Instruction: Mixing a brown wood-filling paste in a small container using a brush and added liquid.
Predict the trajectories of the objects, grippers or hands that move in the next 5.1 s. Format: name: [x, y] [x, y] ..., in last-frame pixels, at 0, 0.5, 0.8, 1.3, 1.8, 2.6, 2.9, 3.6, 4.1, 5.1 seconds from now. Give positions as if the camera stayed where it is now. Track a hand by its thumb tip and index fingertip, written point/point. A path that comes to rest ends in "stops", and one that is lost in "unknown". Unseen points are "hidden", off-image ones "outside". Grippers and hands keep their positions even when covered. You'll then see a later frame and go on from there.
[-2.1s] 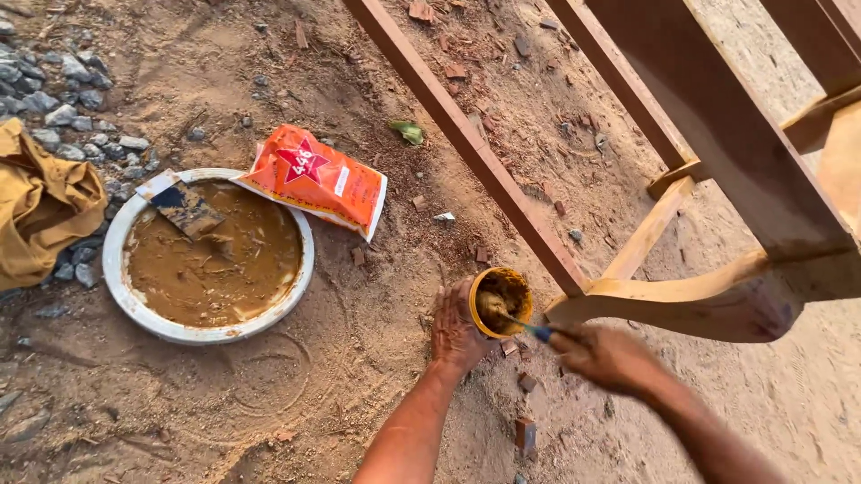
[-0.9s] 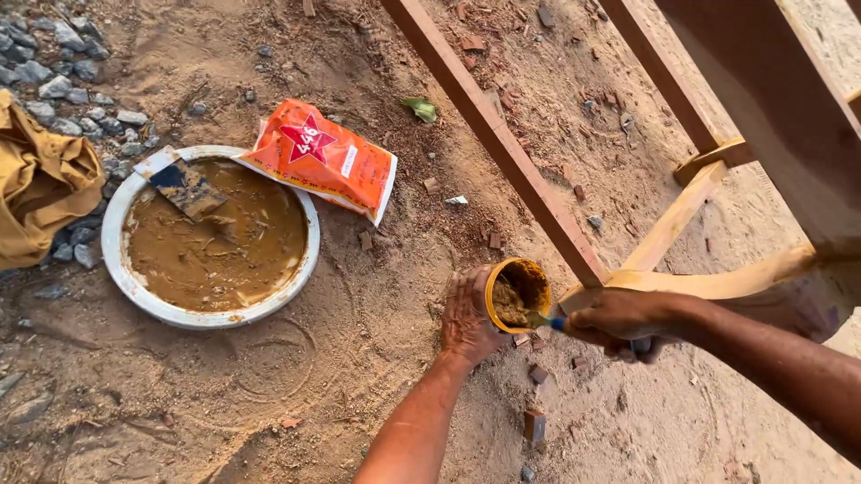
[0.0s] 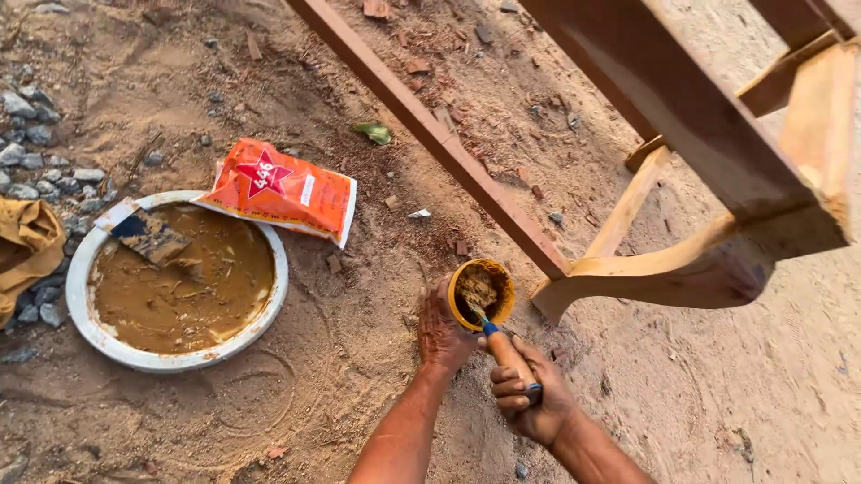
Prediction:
small yellow paste container: [480, 296] [486, 309] [481, 309] [484, 317] [464, 335] [465, 348] [466, 350] [458, 351] [438, 338] [439, 338]
putty knife with wood and blue handle: [499, 344] [547, 336] [516, 325] [526, 316] [503, 331] [509, 346] [532, 372] [521, 353] [487, 321] [503, 322]
left hand: [489, 325]/[450, 276] [502, 342]/[459, 284] [497, 343]/[458, 284] [492, 348]/[463, 296] [479, 372]/[445, 311] [468, 383]/[439, 324] [468, 391]/[442, 323] [469, 387]/[446, 323] [436, 394]/[423, 310] [452, 374]/[422, 314]
right hand: [518, 340]/[487, 344] [556, 347]/[555, 338] [523, 339]/[524, 327] [534, 335]/[532, 324] [522, 350]/[517, 339] [511, 344]/[526, 348] [536, 363]/[549, 390] [531, 358]/[533, 356] [472, 345]/[474, 326] [474, 320]/[482, 322]

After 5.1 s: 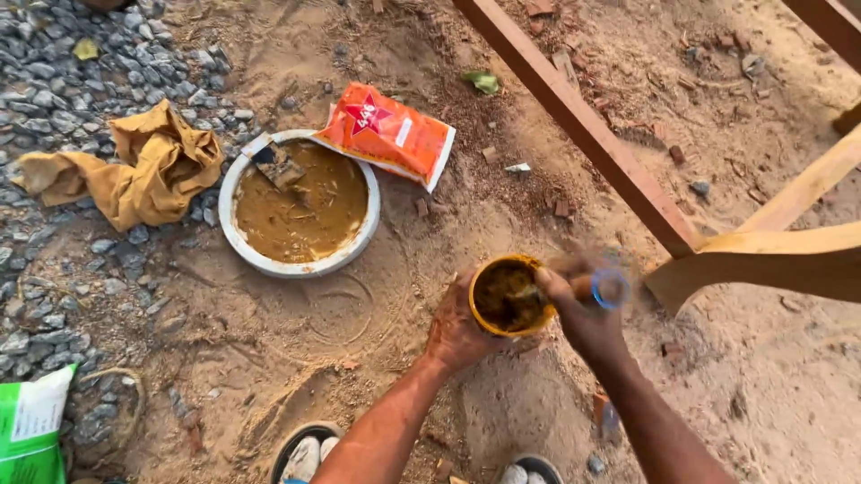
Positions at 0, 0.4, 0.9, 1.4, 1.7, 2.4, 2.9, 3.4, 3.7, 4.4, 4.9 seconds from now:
putty knife with wood and blue handle: [576, 288] [572, 281] [557, 315] [576, 303] [585, 266] [613, 296] [551, 317] [564, 322] [567, 306] [589, 286] [561, 324]
right hand: [542, 280]/[552, 284] [554, 269]/[562, 278] [549, 282]/[560, 292] [543, 285]/[552, 292] [567, 243]/[579, 254] [668, 258]/[657, 277] [552, 291]/[559, 296] [558, 296]/[558, 292] [574, 282]/[588, 288] [579, 270]/[589, 268] [570, 278]/[573, 299]

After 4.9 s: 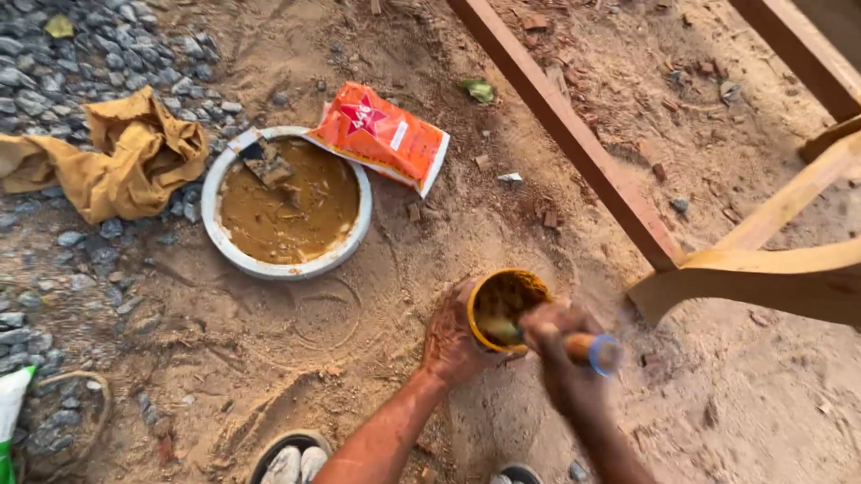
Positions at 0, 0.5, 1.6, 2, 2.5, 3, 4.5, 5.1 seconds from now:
putty knife with wood and blue handle: [558, 343] [587, 324] [604, 342] [635, 323] [614, 309] [568, 327] [605, 349] [585, 326]
right hand: [569, 298]/[571, 319] [547, 317]/[565, 324] [632, 293]/[634, 308] [693, 300]/[680, 318] [593, 295]/[608, 302] [575, 300]/[588, 307] [613, 304]/[625, 316] [605, 306]/[615, 320]

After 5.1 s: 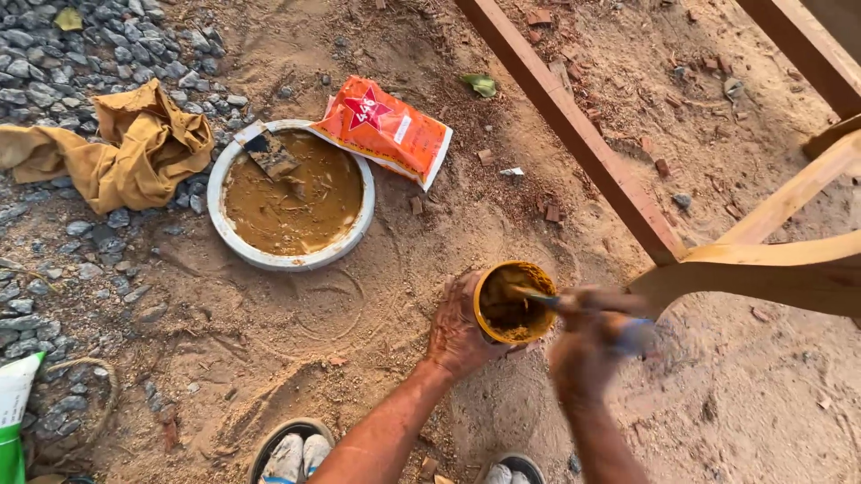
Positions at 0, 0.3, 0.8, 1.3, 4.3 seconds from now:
small yellow paste container: [515, 302] [518, 305] [518, 304] [516, 297] [538, 325]
putty knife with wood and blue handle: [585, 316] [611, 304] [583, 288] [583, 251] [608, 293]
left hand: [526, 350]/[488, 273] [529, 351]/[492, 277] [528, 348]/[493, 275] [529, 347]/[493, 272] outside
right hand: [604, 296]/[614, 310] [585, 282]/[590, 293] [576, 276]/[591, 281] [566, 239]/[577, 242] [617, 233]/[618, 231]

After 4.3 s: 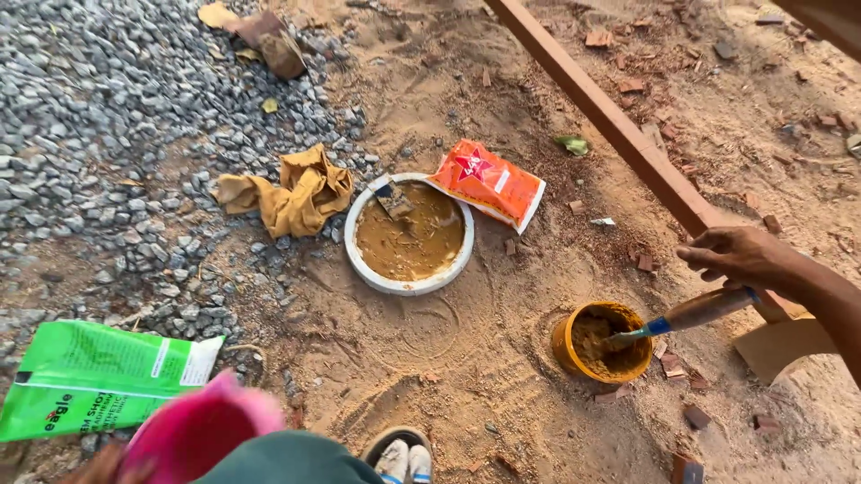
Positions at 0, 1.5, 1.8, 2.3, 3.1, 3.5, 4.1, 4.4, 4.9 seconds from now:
putty knife with wood and blue handle: [683, 317] [683, 320] [691, 325] [697, 326] [703, 335] [706, 340] [672, 379] [682, 358] [667, 375]
pink plastic jug: [199, 433] [544, 318] [543, 325] [548, 333] [553, 338] [560, 332] [552, 259] [550, 245] [558, 252]
left hand: [142, 457]/[155, 434] [534, 272]/[520, 275] [539, 271]/[525, 279] [530, 281]/[515, 289] [531, 283]/[524, 289] [532, 282]/[531, 286] [513, 242]/[511, 246] [515, 232]/[509, 233] [530, 243]/[518, 235]
right hand: [687, 255]/[693, 257] [729, 309]/[744, 287] [731, 309]/[741, 290] [738, 312]/[747, 300] [736, 334]/[744, 315] [731, 342]/[747, 326] [693, 397]/[705, 388] [703, 355]/[680, 344] [717, 362]/[666, 356]

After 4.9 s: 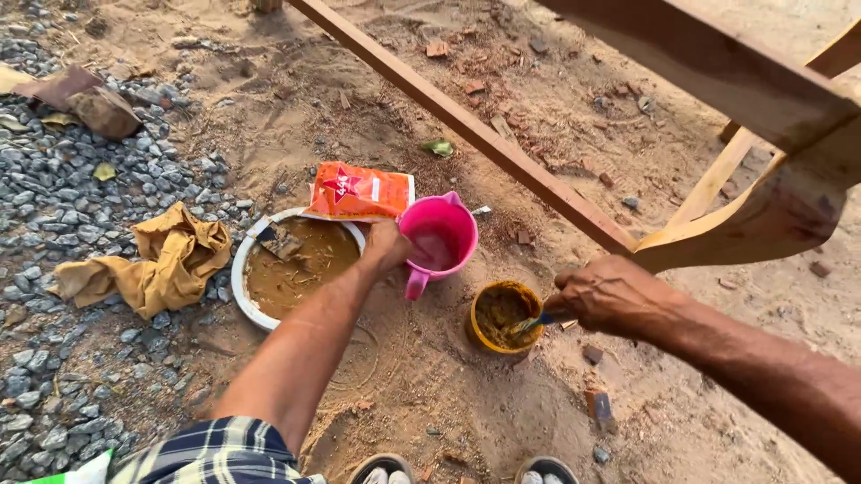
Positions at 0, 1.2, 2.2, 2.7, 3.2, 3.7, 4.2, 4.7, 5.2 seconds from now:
small yellow paste container: [504, 317] [503, 305] [517, 297] [525, 294] [519, 295] [508, 297] [508, 303] [510, 302] [514, 307]
putty knife with wood and blue handle: [549, 317] [495, 261] [539, 287] [542, 311] [513, 327] [498, 296] [558, 340] [548, 284] [510, 263]
pink plastic jug: [436, 238] [440, 201] stops
left hand: [408, 237]/[396, 233] [508, 342]/[471, 278] [511, 326]/[460, 282] [518, 333]/[462, 280] [512, 320]/[454, 275] [513, 324]/[461, 276] [516, 334]/[464, 280] stops
right hand: [577, 294]/[542, 303] [526, 248]/[487, 272] [545, 287]/[543, 272] [539, 305]/[578, 327] [513, 323]/[513, 350] [507, 281]/[484, 296] [576, 341]/[557, 349] [552, 286]/[577, 300] [506, 256]/[534, 263]

